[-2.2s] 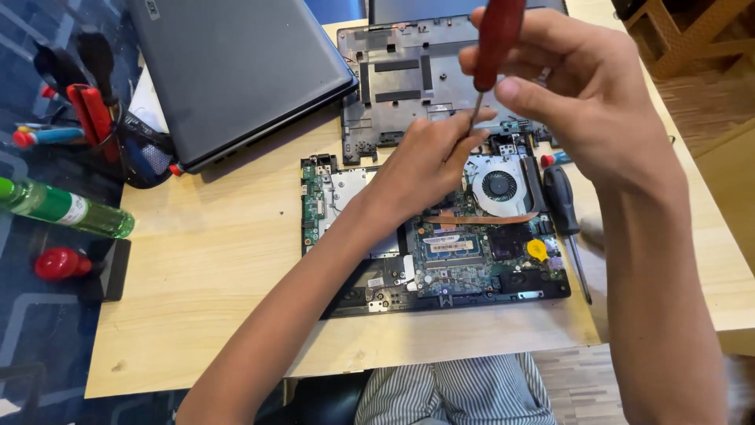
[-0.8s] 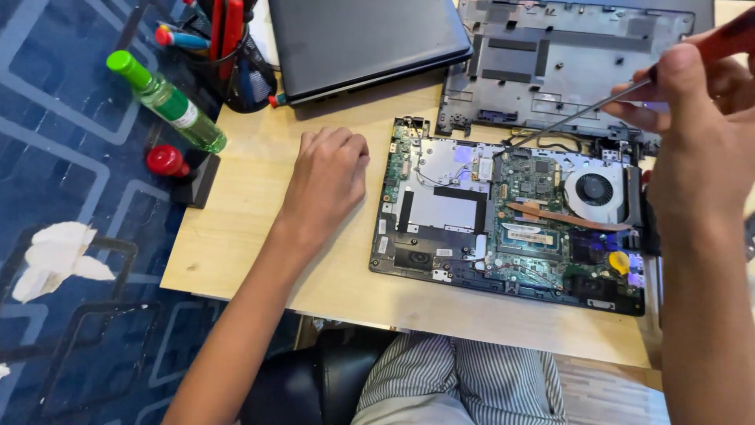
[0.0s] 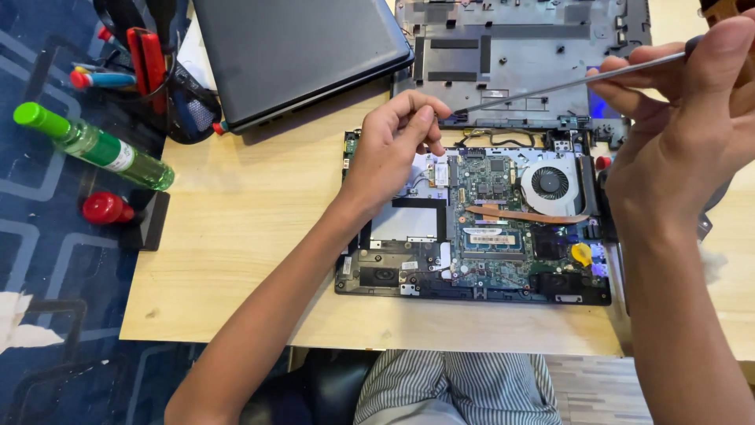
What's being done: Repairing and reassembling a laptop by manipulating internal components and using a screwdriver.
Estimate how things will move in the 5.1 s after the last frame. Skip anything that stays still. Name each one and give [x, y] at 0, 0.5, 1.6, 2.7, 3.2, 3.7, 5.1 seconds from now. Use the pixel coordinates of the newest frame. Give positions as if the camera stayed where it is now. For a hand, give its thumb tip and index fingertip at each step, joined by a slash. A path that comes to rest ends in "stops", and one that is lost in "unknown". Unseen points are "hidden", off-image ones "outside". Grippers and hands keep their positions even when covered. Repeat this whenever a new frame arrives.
red-handled screwdriver: [661, 61] [629, 82] [595, 97] [688, 193] [706, 243] [694, 246] [693, 257]
tiny screw: [449, 114] [432, 120] [434, 125] [525, 242] [540, 278] [538, 286] hidden
left hand: [430, 109]/[449, 117] [431, 114]/[449, 132] [429, 118]/[441, 140] [483, 194]/[478, 196] [508, 294]/[531, 222] [508, 302]/[528, 252] [520, 293]/[516, 281]
right hand: [728, 35]/[716, 6] [675, 64]/[681, 47] [625, 75]/[653, 62] outside/[732, 166] outside/[749, 226] [751, 220]/[751, 202] [746, 236]/[752, 215]

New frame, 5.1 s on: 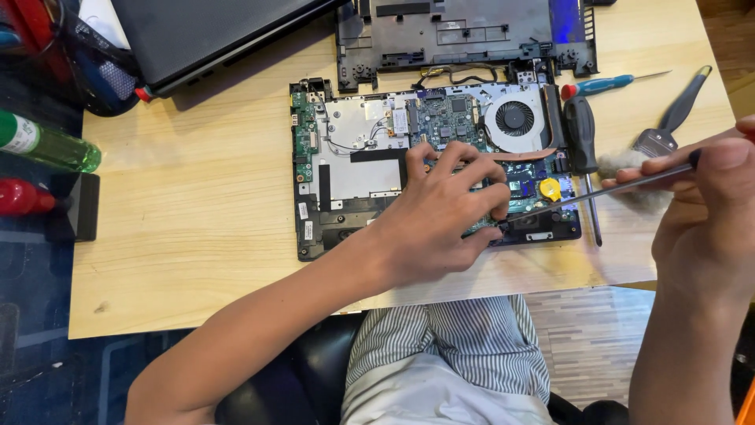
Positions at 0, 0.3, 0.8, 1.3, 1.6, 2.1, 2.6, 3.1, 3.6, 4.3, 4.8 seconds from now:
red-handled screwdriver: [667, 174] [678, 183] [683, 176] [685, 179] [683, 180] [676, 186] [676, 183] [680, 191] [674, 199] [638, 202] [642, 187]
left hand: [494, 234]/[489, 221] [490, 229]/[491, 227] [504, 217]/[497, 213] [506, 227]/[483, 216] [506, 227]/[484, 214] [501, 222]/[479, 208] [503, 227]/[482, 210] [499, 233]/[488, 220] [491, 241]/[482, 231] [517, 239]/[510, 220] [515, 230]/[519, 228]
right hand: [720, 143]/[726, 122] [724, 153]/[674, 178] [751, 151]/[699, 161] [749, 157]/[687, 168] [747, 158]/[687, 169] [732, 164]/[672, 177] [733, 161]/[681, 172] [736, 166]/[686, 178] [718, 174]/[679, 183] [652, 178]/[641, 184] [609, 213]/[625, 124]

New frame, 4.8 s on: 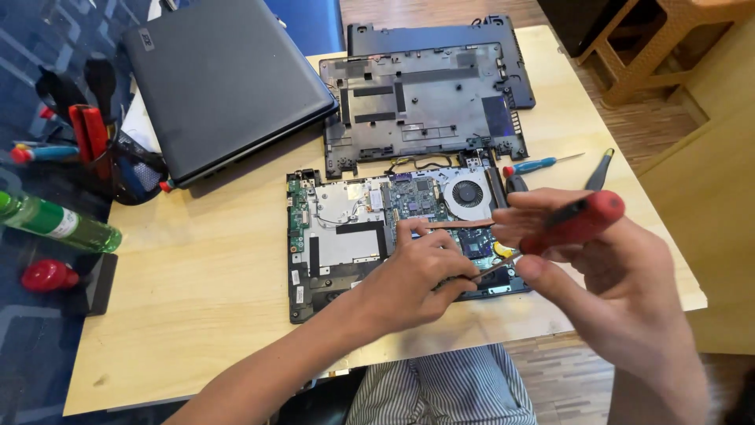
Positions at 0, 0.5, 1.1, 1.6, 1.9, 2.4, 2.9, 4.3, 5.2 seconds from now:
red-handled screwdriver: [537, 243] [544, 246] [529, 249] [516, 240] [525, 236] [527, 246] [495, 247] [237, 238] [237, 238]
dusting brush with black handle: [598, 175] [598, 175] [598, 175] [598, 175] [598, 175] [598, 175] [598, 175] [598, 175] [398, 306]
left hand: [473, 286]/[476, 284] [488, 284]/[485, 276] [482, 280]/[488, 284] [483, 275]/[497, 279] [485, 274]/[492, 282] [491, 279]/[511, 262] [484, 277]/[498, 279] [375, 204]/[368, 190] [400, 223]/[408, 217]
right hand: [518, 263]/[518, 201] [505, 259]/[541, 250] [492, 265]/[528, 244] [512, 263]/[503, 179] [485, 249]/[520, 224] [514, 292]/[521, 223] [565, 235]/[554, 164] unknown

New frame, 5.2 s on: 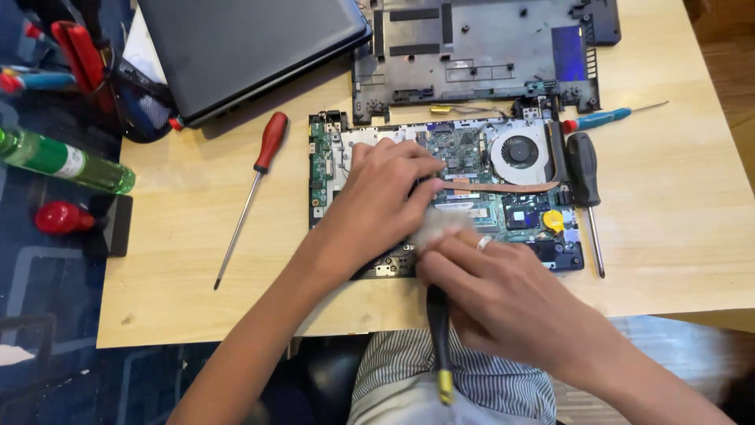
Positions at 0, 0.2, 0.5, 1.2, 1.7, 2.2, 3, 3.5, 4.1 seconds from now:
dusting brush with black handle: [438, 295] [487, 142] [330, 283] [657, 165] [665, 166] stops
black laptop bottom cover: [474, 51] [474, 51] [474, 51] [474, 51] [474, 51] [540, 12] [363, 31] [410, 45] [452, 175]
left hand: [438, 183]/[446, 176] [369, 207]/[368, 166] [327, 224]/[311, 182] [369, 131]/[343, 103] [402, 97]/[377, 71] [403, 74]/[402, 21] [268, 83]/[247, 142] [275, 101]/[278, 125] [296, 138]/[323, 132]
right hand: [473, 280]/[443, 265] [485, 158]/[481, 148] [373, 249]/[337, 252] [635, 150]/[671, 104] [623, 49]/[679, 19] outside [569, 39]/[604, 41] [474, 109]/[469, 107] [500, 234]/[509, 232]

